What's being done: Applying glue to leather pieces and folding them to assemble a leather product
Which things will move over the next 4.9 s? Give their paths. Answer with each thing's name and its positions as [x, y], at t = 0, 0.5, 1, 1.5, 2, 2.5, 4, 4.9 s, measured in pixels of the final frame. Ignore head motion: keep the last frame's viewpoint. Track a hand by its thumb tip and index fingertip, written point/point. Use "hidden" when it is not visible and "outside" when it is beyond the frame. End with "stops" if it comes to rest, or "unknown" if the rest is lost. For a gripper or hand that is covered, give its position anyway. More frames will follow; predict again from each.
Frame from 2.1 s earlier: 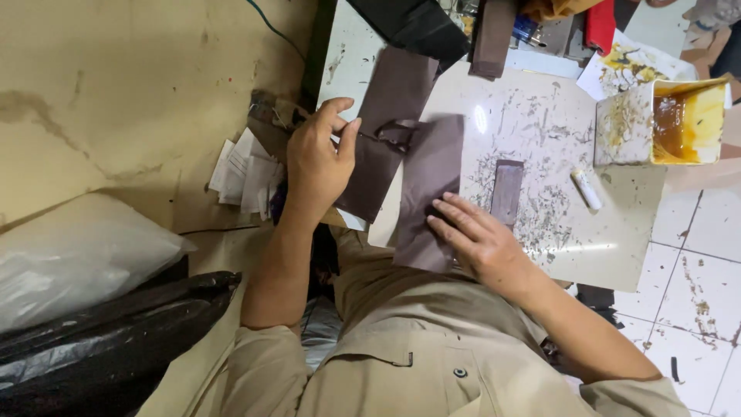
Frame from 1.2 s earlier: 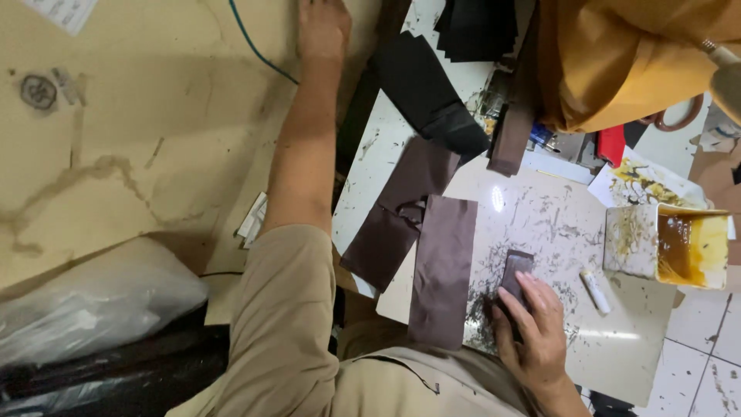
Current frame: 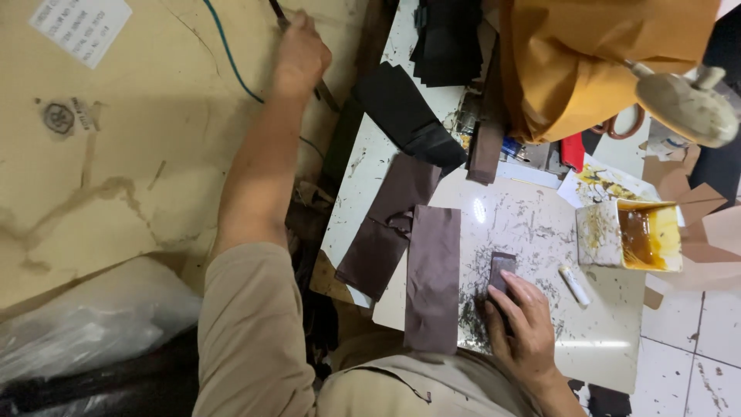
steel ruler: hidden [328, 121] [278, 132] [301, 151] [333, 177] [462, 267] [516, 335] [516, 334]
left hand: [306, 67]/[307, 71] [292, 134]/[300, 148] [308, 138]/[302, 101] [332, 89]/[328, 74] [301, 225]/[297, 218] [441, 382]/[442, 375] [407, 338]/[410, 346] [407, 339]/[410, 345]
right hand: [492, 308]/[491, 289] [498, 316]/[494, 301] [479, 329]/[474, 316] [487, 337]/[480, 323] [463, 336]/[455, 324] [441, 354]/[437, 349] [516, 333]/[541, 335] [516, 333]/[542, 334]

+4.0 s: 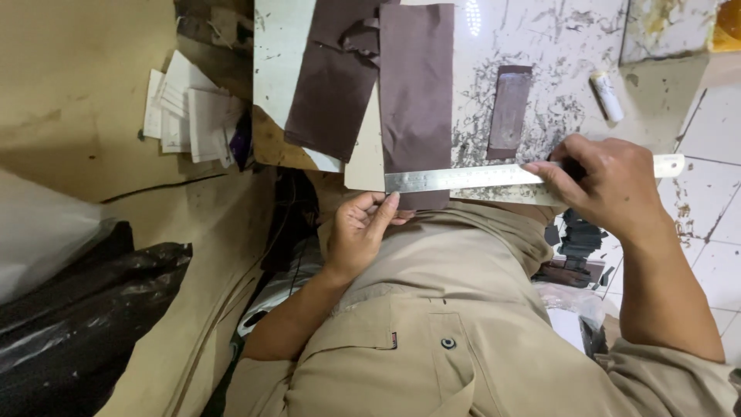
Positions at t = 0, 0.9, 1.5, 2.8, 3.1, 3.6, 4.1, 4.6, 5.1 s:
brown rectangular lining piece: [417, 107] [417, 108] [524, 291] [425, 152] stops
steel ruler: [533, 174] [534, 173] [614, 91] [499, 184] [479, 180] stops
left hand: [397, 200]/[402, 208] [398, 202]/[402, 207] [515, 313]/[548, 312] [290, 159]/[319, 144] [302, 165]/[319, 155] [333, 176]/[323, 158] stops
right hand: [530, 171]/[560, 168] [531, 171]/[561, 167] [625, 149]/[654, 133] [524, 197]/[528, 171] [500, 192]/[503, 166] [513, 201]/[522, 167] [531, 189]/[535, 172] stops

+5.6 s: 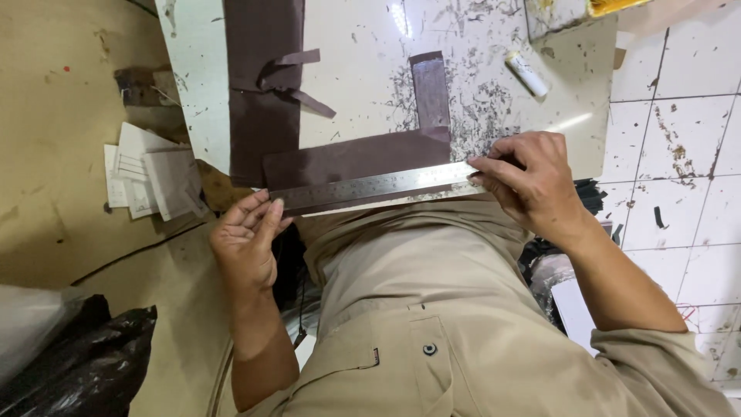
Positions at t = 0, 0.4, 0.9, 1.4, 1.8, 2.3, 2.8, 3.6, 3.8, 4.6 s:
brown rectangular lining piece: [357, 163] [357, 164] [359, 172] [353, 180] [232, 401] [237, 380] [318, 297] [404, 237] [456, 199] [472, 166]
steel ruler: [411, 181] [413, 181] [441, 165] [364, 6] outside outside outside hidden hidden hidden
small glued leather strip: [431, 95] [431, 95] [431, 95] [431, 95] [397, 96] [389, 63] [394, 66] stops
left hand: [277, 205]/[264, 194] [277, 203]/[265, 193] [270, 203]/[265, 192] [277, 214]/[266, 205] [204, 410]/[206, 402] [234, 369]/[226, 378] [293, 348]/[299, 340] [389, 281]/[409, 265] [400, 181]/[408, 149] [397, 184]/[389, 146]
right hand: [475, 174]/[473, 165] [475, 175]/[474, 164] [501, 167]/[494, 164] [435, 71]/[454, 27] [442, 58]/[459, 28] [417, 12]/outside outside [435, 293]/[362, 211] [487, 216]/[487, 201] [520, 214]/[470, 197]

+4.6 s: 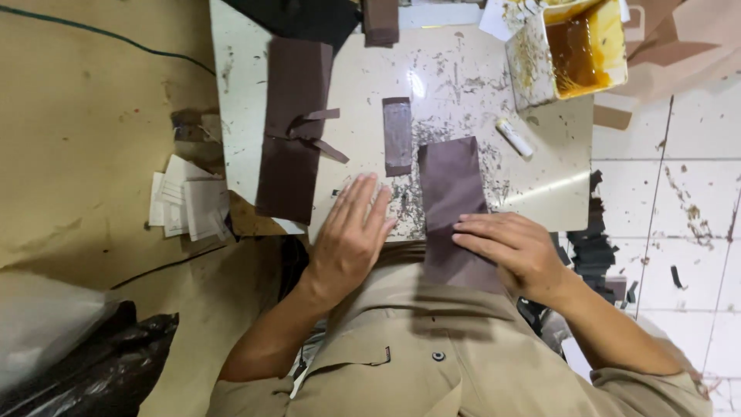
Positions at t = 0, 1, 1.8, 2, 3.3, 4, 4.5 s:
brown rectangular lining piece: [456, 211] [447, 175] [445, 171] [445, 172] [439, 187] [460, 207] [411, 217]
left hand: [395, 221]/[389, 189] [478, 251]/[470, 203] [473, 245]/[469, 203] [473, 246]/[468, 203] [457, 264]/[474, 217] [468, 252]/[451, 232] [388, 226]/[393, 182]
right hand: [493, 254]/[455, 237] [476, 171]/[484, 176] [476, 168]/[486, 174] [486, 164]/[493, 167] [395, 114]/[407, 67] [489, 205]/[457, 123] [445, 213]/[434, 178]

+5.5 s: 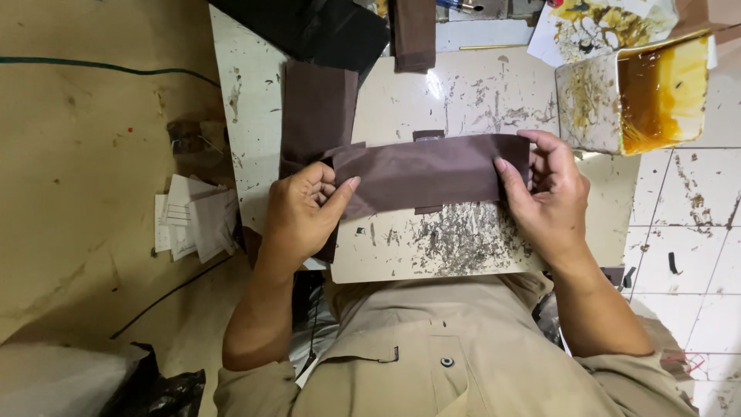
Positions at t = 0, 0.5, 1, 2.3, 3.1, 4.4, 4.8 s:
left hand: [351, 185]/[338, 191] [351, 182]/[339, 189] [349, 180]/[338, 187] [348, 177]/[337, 184] [348, 177]/[337, 184] [351, 178]/[325, 163] [387, 190]/[382, 158]

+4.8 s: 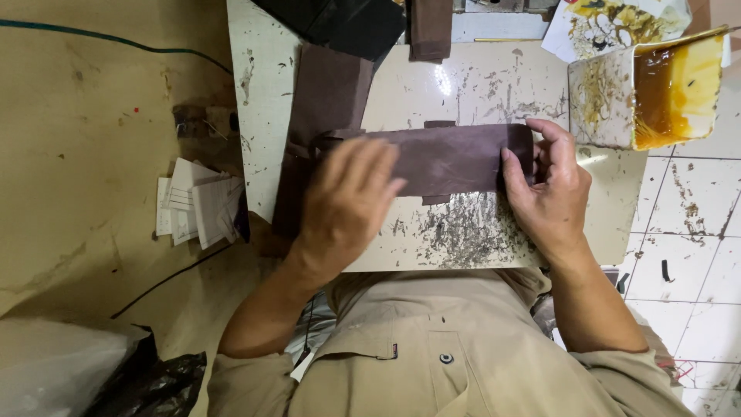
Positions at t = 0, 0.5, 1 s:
left hand: [396, 181]/[394, 148] [443, 198]/[440, 148] [427, 225]/[437, 180]
right hand: [511, 151]/[534, 120] [512, 153]/[539, 119] [445, 179]/[455, 138]

